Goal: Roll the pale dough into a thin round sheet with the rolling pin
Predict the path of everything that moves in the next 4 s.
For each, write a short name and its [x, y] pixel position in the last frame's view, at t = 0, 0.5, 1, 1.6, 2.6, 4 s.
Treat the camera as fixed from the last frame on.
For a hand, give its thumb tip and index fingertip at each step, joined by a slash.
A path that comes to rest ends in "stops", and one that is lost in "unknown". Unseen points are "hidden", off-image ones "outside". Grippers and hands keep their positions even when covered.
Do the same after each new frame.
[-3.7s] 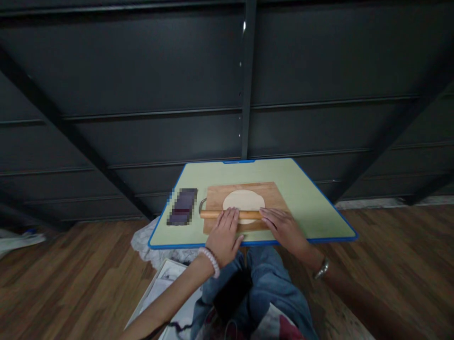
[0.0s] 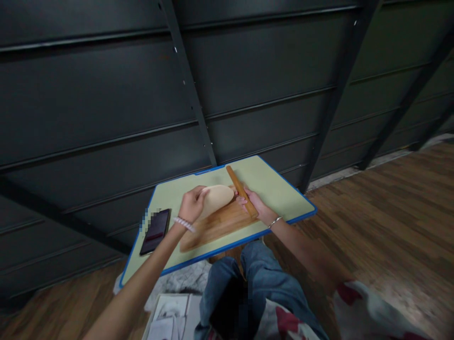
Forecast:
wooden rolling pin: [241, 191] [241, 190] [239, 189] [217, 170] [210, 171] [219, 208]
pale round dough sheet: [215, 199] [216, 213] stops
left hand: [207, 190]/[210, 192] [203, 196]/[204, 197] [195, 203]/[200, 201] [213, 222]/[208, 207] [210, 219]/[203, 206] [216, 206]/[213, 199]
right hand: [240, 185]/[238, 194] [241, 186]/[239, 193] [234, 189]/[237, 193] [203, 183]/[214, 191] [199, 183]/[208, 189] [218, 205]/[213, 198]

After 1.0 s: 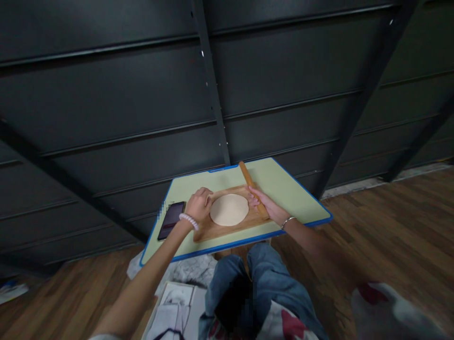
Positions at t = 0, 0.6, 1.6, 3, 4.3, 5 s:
wooden rolling pin: [253, 189] [233, 168] [227, 169] [231, 205] [232, 209] [231, 214]
left hand: [210, 198]/[214, 197] [225, 218]/[220, 204] [223, 215]/[217, 202] [229, 203]/[226, 196] [230, 207]/[226, 197] [232, 207]/[225, 198]
right hand: [249, 188]/[251, 192] [220, 180]/[229, 188] [216, 180]/[224, 186] [231, 203]/[226, 195] [234, 204]/[232, 195] [227, 218]/[219, 205]

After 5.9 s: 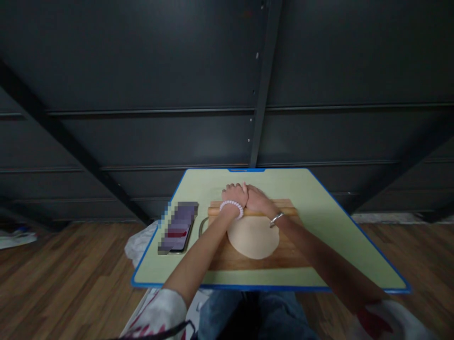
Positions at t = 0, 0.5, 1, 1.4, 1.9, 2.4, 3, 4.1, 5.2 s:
wooden rolling pin: [253, 211] [253, 218] [257, 239] [256, 239] [255, 238] [255, 237] [254, 237] [254, 238] [256, 247]
left hand: [246, 186]/[240, 191] [242, 201]/[236, 197] [244, 233]/[237, 217] [233, 244]/[230, 223] [190, 244]/[157, 227] [184, 242]/[169, 234] [187, 258]/[160, 243] [186, 244]/[172, 233] [241, 242]/[240, 224]

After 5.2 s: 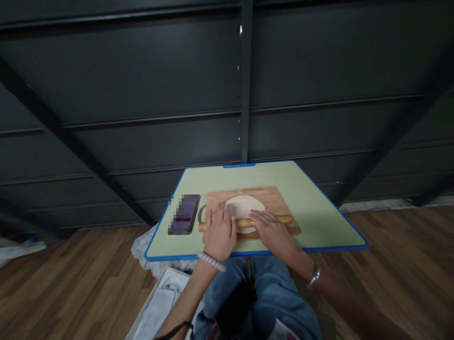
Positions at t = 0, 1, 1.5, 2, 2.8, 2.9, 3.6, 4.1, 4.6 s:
wooden rolling pin: [245, 223] [241, 200] [246, 219] [243, 225] [229, 209] [227, 208] [232, 208] [237, 217] [243, 214]
left hand: [232, 219]/[232, 206] [233, 180]/[230, 180] [238, 211]/[233, 198] [242, 233]/[228, 215] [222, 204]/[209, 194] [218, 203]/[208, 194] [224, 208]/[213, 199] [232, 219]/[226, 206] [244, 206]/[244, 195]
right hand: [256, 222]/[248, 216] [248, 180]/[250, 183] [255, 221]/[254, 207] [253, 221]/[243, 212] [218, 194]/[213, 191] [215, 190]/[211, 189] [229, 193]/[226, 185] [255, 229]/[246, 214] [245, 236]/[250, 214]

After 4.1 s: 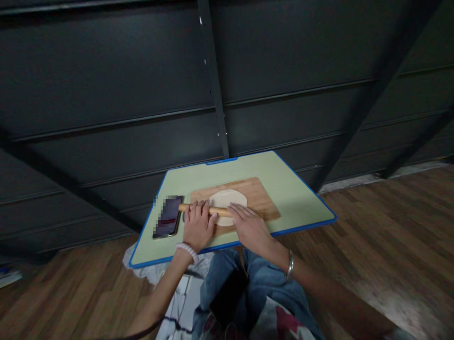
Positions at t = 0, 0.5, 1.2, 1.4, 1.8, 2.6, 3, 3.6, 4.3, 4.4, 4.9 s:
wooden rolling pin: [220, 212] [225, 207] [242, 197] [244, 194] [240, 197] [221, 214] [222, 204] [225, 193] [224, 207] [225, 212] [227, 219]
left hand: [215, 214]/[209, 202] [226, 200]/[226, 189] [251, 177]/[249, 173] [254, 173]/[253, 171] [243, 182]/[246, 173] [223, 219]/[226, 205] [227, 205]/[228, 193] [228, 178]/[224, 174] [226, 207]/[219, 195] [225, 216]/[219, 202] [224, 233]/[217, 217]
right hand: [236, 220]/[227, 208] [228, 228]/[231, 207] [245, 202]/[246, 190] [247, 199]/[248, 189] [243, 205]/[247, 192] [227, 232]/[234, 210] [230, 215]/[235, 193] [231, 179]/[231, 177] [238, 203]/[233, 193] [241, 213]/[232, 202] [240, 210]/[231, 206]

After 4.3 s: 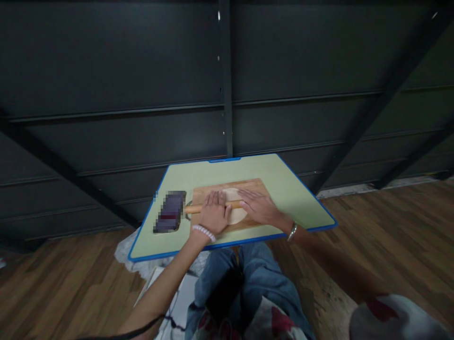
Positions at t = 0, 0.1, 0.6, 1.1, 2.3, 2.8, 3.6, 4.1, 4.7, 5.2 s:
wooden rolling pin: [228, 206] [228, 211] [231, 218] [222, 210] [219, 201] [220, 211] [223, 208] [223, 200] [221, 191] [221, 188]
left hand: [229, 206]/[222, 194] [229, 215]/[223, 200] [228, 232]/[221, 215] [218, 210]/[214, 199] [212, 193]/[212, 186] [216, 211]/[217, 201] [229, 211]/[228, 200] [228, 190]/[225, 190] [228, 181]/[224, 186] [229, 173]/[222, 180]
right hand: [242, 203]/[236, 193] [244, 213]/[236, 201] [244, 210]/[235, 206] [217, 203]/[212, 196] [214, 187]/[216, 190] [218, 210]/[218, 203] [233, 204]/[233, 196] [232, 189]/[232, 190] unknown

